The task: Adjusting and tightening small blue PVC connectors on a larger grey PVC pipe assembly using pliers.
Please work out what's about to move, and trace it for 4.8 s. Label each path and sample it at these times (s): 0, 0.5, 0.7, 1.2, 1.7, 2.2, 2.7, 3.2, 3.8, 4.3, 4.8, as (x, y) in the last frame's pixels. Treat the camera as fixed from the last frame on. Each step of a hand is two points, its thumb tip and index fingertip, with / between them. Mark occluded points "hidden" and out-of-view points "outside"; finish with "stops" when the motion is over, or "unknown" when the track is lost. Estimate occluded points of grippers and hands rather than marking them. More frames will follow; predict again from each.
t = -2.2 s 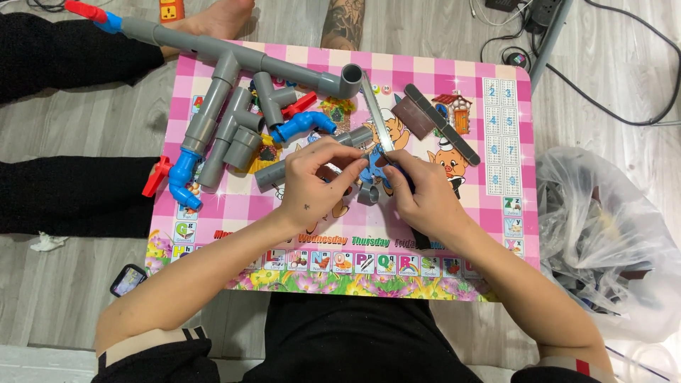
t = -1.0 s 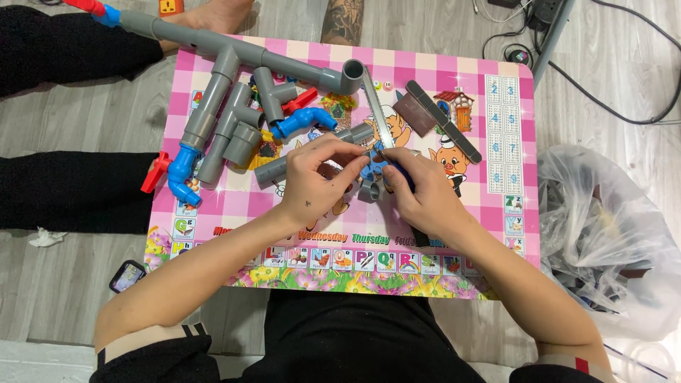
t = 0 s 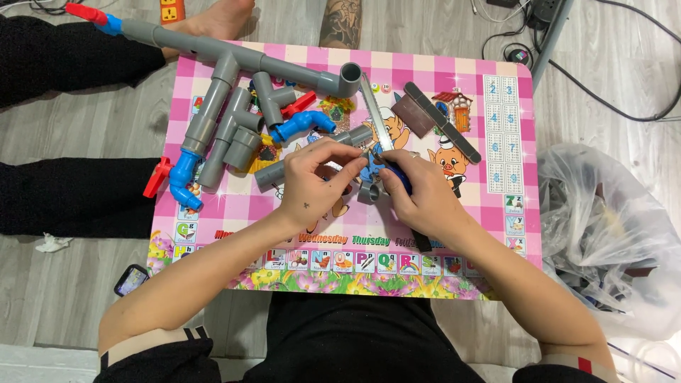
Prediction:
right hand: (384, 169)/(376, 160) (384, 167)/(378, 170) (385, 168)/(382, 159) (388, 161)/(374, 146) (391, 164)/(385, 153) (390, 161)/(389, 150) (390, 161)/(389, 148) (391, 162)/(389, 153) stops

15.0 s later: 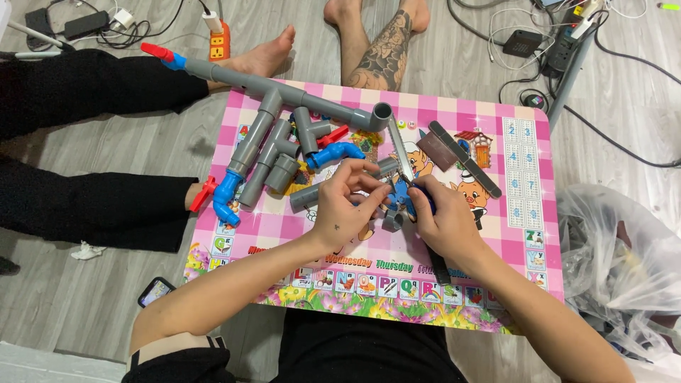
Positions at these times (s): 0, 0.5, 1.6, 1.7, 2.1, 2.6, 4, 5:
right hand: (413, 188)/(409, 192) (412, 187)/(412, 179) (413, 188)/(415, 178) (412, 190)/(412, 180) (416, 188)/(410, 189) (413, 187)/(414, 180) stops

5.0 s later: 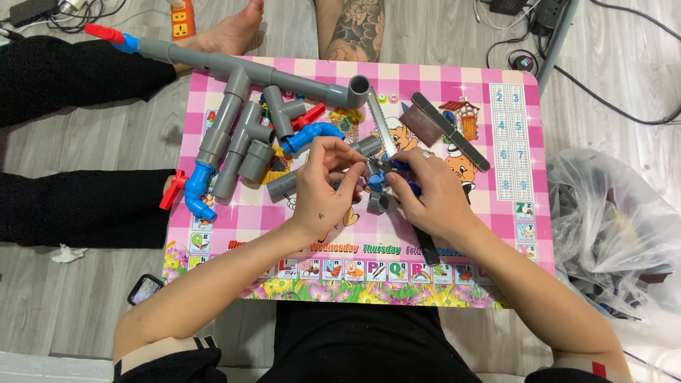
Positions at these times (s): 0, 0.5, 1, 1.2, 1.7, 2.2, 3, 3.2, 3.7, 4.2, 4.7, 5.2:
blue-handled cutting pliers: (400, 172) (401, 173) (401, 177) (403, 171) (402, 173) (399, 175) (398, 172) (399, 173) (418, 154) (464, 123) (455, 127) (437, 141)
small grey PVC fragment: (372, 167) (374, 166) (374, 164) (372, 164) (375, 164) (372, 164) (374, 166) (373, 167) (373, 165) (383, 179) hidden hidden
left hand: (361, 164)/(349, 151) (366, 166)/(359, 156) (366, 164)/(368, 171) (363, 163)/(365, 170) (367, 167)/(368, 173) (362, 164)/(366, 171) (364, 167)/(368, 170) (364, 164)/(367, 167) (364, 163)/(369, 169) (377, 177)/(382, 183) (382, 186)/(382, 182) (379, 197)/(387, 178)
right hand: (389, 172)/(392, 161) (391, 171)/(391, 165) (393, 172)/(386, 179) (394, 169)/(393, 163) (390, 172)/(390, 160) (390, 174)/(389, 173) (389, 173)/(391, 162) (389, 175)/(388, 165) (426, 150)/(401, 155) (483, 112)/(451, 130) (475, 112)/(442, 131) (453, 127)/(419, 134)

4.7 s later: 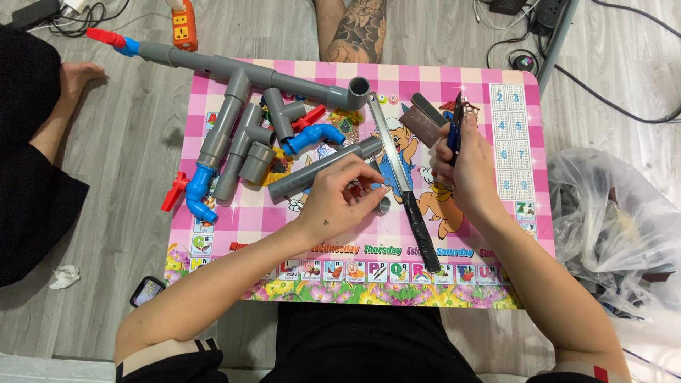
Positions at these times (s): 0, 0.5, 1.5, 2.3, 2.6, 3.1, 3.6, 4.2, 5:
blue-handled cutting pliers: (454, 128) (437, 142) (408, 163) (405, 167) (401, 170) (400, 176) (407, 175) stops
short grey PVC ring: (381, 205) (375, 197) (368, 169) (360, 176) (363, 175) (363, 171) (368, 161) (362, 157) (366, 162)
left hand: (381, 187)/(382, 183) (379, 198)/(386, 180) (360, 165)/(354, 141) (341, 163)/(340, 149) (341, 160)/(340, 146) (348, 159)/(335, 147) (367, 169)/(358, 147) (366, 164)/(358, 140) (371, 170)/(358, 154)
right hand: (474, 113)/(441, 132) (452, 128)/(418, 135) (418, 157)/(392, 161) (401, 168)/(391, 156) (393, 170)/(388, 153) (392, 178)/(390, 161) (401, 172)/(389, 179) (397, 167)/(394, 153) (398, 170)/(394, 162)

